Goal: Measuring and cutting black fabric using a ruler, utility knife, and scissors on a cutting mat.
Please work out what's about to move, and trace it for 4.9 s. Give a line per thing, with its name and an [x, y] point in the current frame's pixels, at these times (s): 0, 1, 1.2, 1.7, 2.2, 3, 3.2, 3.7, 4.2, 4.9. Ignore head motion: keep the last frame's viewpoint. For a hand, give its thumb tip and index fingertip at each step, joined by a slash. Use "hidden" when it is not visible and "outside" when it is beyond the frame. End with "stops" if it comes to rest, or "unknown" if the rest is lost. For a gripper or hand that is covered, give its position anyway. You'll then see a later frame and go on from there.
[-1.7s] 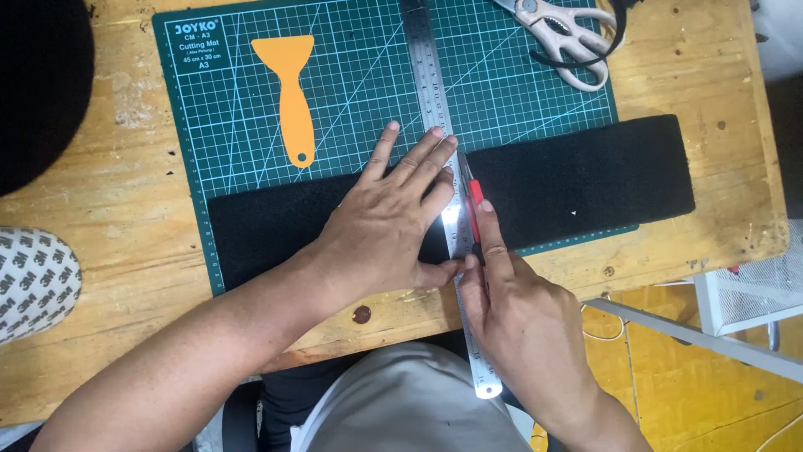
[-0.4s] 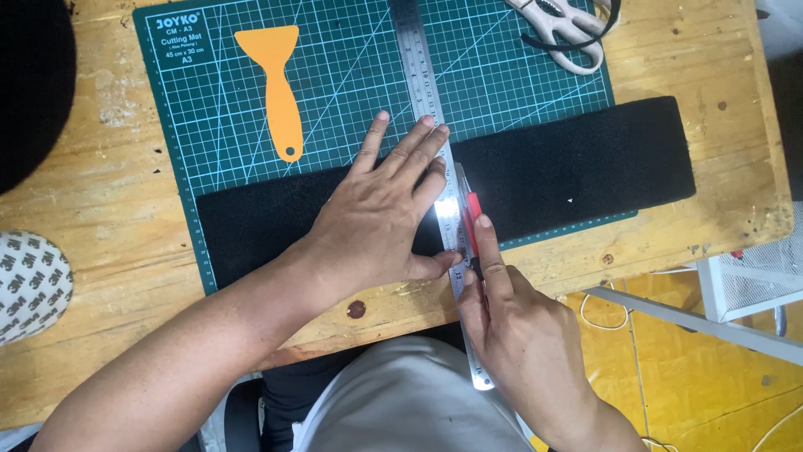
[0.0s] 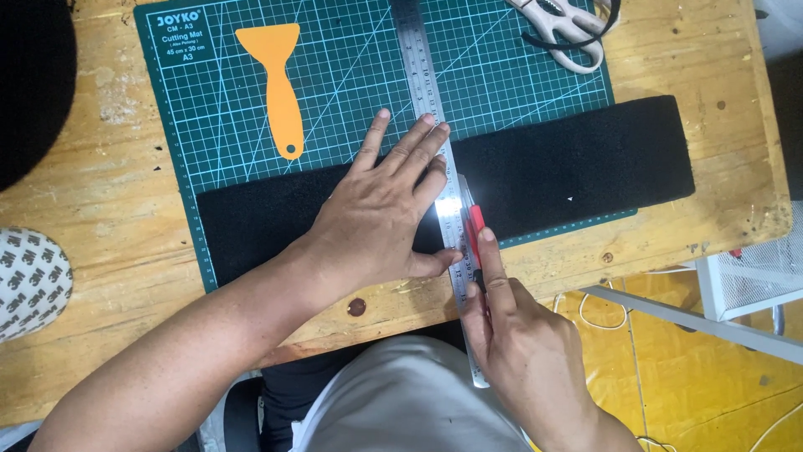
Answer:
red utility knife: [478, 237] [489, 283] [490, 293] [495, 311] [515, 276] [476, 200] [474, 201] [475, 217] [483, 258] [493, 301]
right hand: [469, 293]/[488, 234] [480, 342]/[497, 286] [483, 349]/[498, 296] [487, 368]/[502, 314] [510, 334]/[531, 270] [469, 253]/[486, 192] [468, 254]/[484, 191] [465, 273]/[483, 209] [476, 316]/[492, 254] [484, 359]/[501, 302]

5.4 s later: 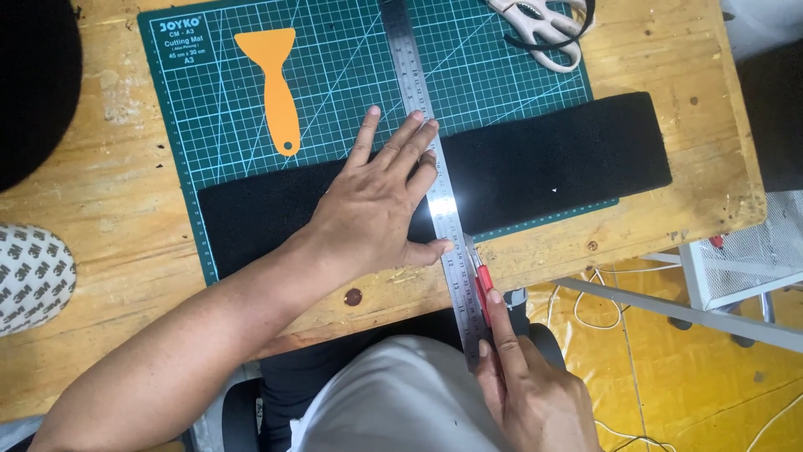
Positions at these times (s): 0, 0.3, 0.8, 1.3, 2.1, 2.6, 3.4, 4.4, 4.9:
red utility knife: [487, 296] [487, 299] [494, 248] [467, 194] [463, 191] [469, 225] [489, 294] [472, 195] [465, 192]
right hand: [482, 352]/[494, 297] [484, 353]/[495, 300] [491, 303]/[510, 240] [459, 246]/[476, 184] [458, 242]/[472, 184] [466, 281]/[475, 219] [482, 354]/[494, 296] [466, 247]/[482, 185] [460, 244]/[474, 183]

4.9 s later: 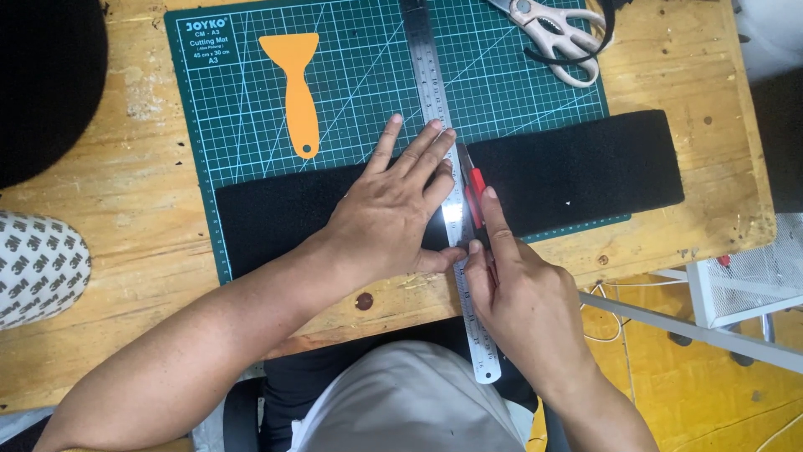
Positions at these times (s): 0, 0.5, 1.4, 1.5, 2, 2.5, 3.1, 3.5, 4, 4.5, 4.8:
red utility knife: [479, 203] [482, 226] [497, 304] [498, 306] [504, 312] [485, 211] [478, 201] [482, 223] [496, 266] [482, 201] [479, 200]
right hand: [472, 254]/[489, 195] [472, 282]/[488, 220] [491, 359]/[506, 306] [492, 362]/[507, 308] [500, 368]/[519, 314] [479, 262]/[495, 203] [473, 251]/[487, 192] [475, 278]/[488, 214] [495, 322]/[507, 261] [478, 252]/[493, 191] [474, 251]/[488, 191]

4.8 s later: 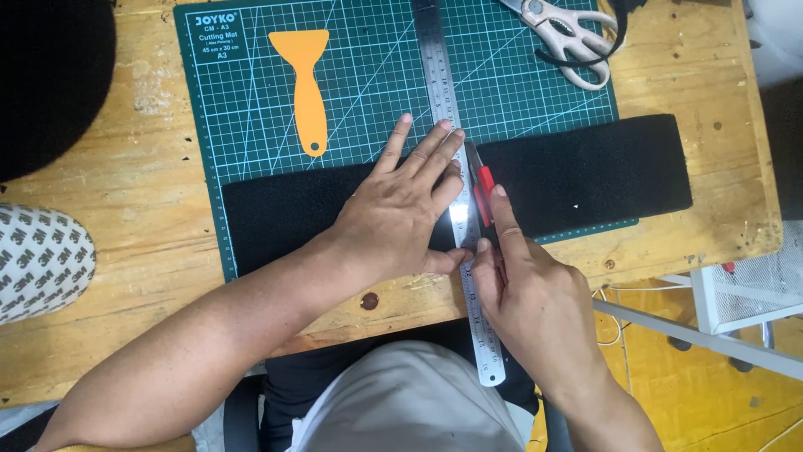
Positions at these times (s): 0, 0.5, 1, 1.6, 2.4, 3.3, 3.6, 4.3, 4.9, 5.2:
red utility knife: [487, 201] [488, 217] [499, 261] [492, 206] [490, 212] [513, 236] [491, 205] [491, 205] [499, 269] [505, 297]
right hand: [481, 252]/[497, 193] [482, 273]/[493, 208] [496, 317]/[507, 252] [486, 256]/[503, 197] [484, 266]/[498, 201] [507, 284]/[525, 222] [485, 255]/[502, 196] [486, 256]/[497, 192] [495, 331]/[507, 265] [501, 358]/[512, 296]

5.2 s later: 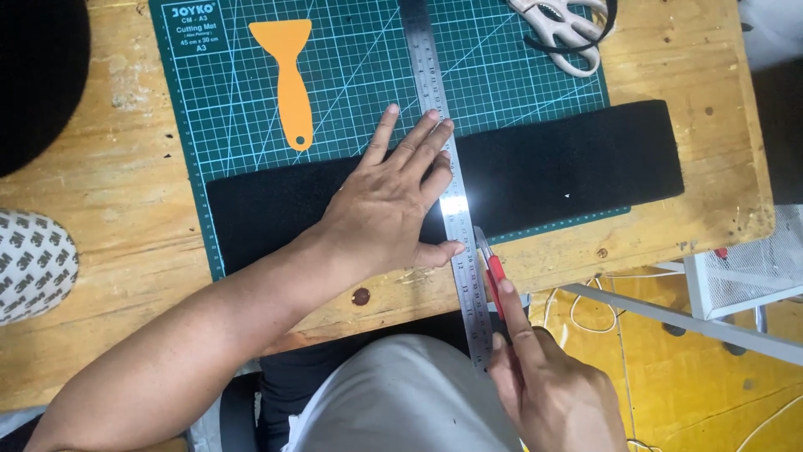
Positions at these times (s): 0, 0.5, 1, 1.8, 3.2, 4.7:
red utility knife: [499, 288] [532, 269] [482, 193] [478, 198] [480, 198] [583, 217]
right hand: [496, 348]/[507, 286] [527, 330]/[545, 261] [481, 245]/[495, 183] [479, 252]/[488, 185] [480, 250]/[488, 187] [573, 257]/[609, 199]

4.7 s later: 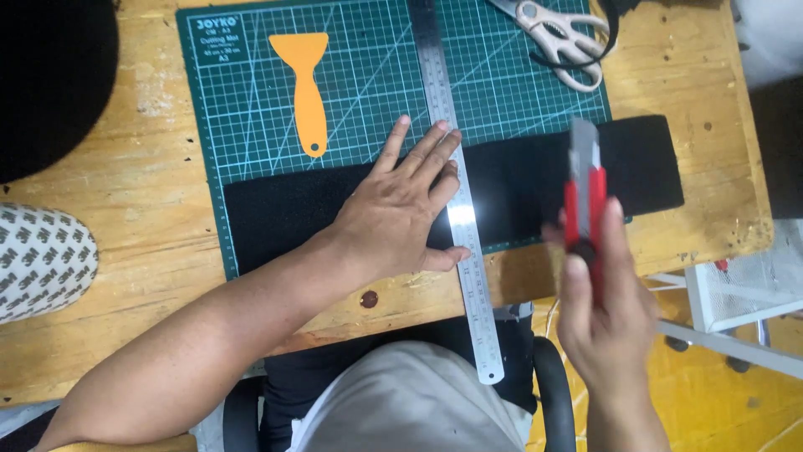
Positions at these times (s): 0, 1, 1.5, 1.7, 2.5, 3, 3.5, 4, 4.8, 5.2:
red utility knife: [585, 226] [517, 217] [624, 80] [642, 39] [645, 43] [648, 50] stops
steel ruler: [457, 183] [459, 182] [457, 188] [457, 190] [453, 184] [456, 190] [489, 99] [416, 94] [375, 105] [375, 105]
black fabric strip: [472, 193] [472, 193] [472, 193] [472, 193] [472, 193] [472, 193] [456, 203] [454, 207] [443, 213] [437, 203]
left hand: [466, 261]/[449, 180] [469, 261]/[454, 174] [469, 257]/[451, 172] [468, 258]/[453, 174] [455, 213]/[426, 155] [450, 211]/[425, 161] [438, 186]/[432, 164] [443, 194]/[451, 156] [430, 184]/[435, 169] [421, 173]/[423, 156]
right hand: [575, 265]/[609, 210] [515, 260]/[532, 206] [636, 110]/[636, 88] [660, 67]/[663, 33] [661, 61]/[690, 25] [462, 267]/[476, 202] [570, 188]/[557, 122] [534, 101]/[509, 86] [571, 79]/[593, 47] [566, 70]/[576, 17]

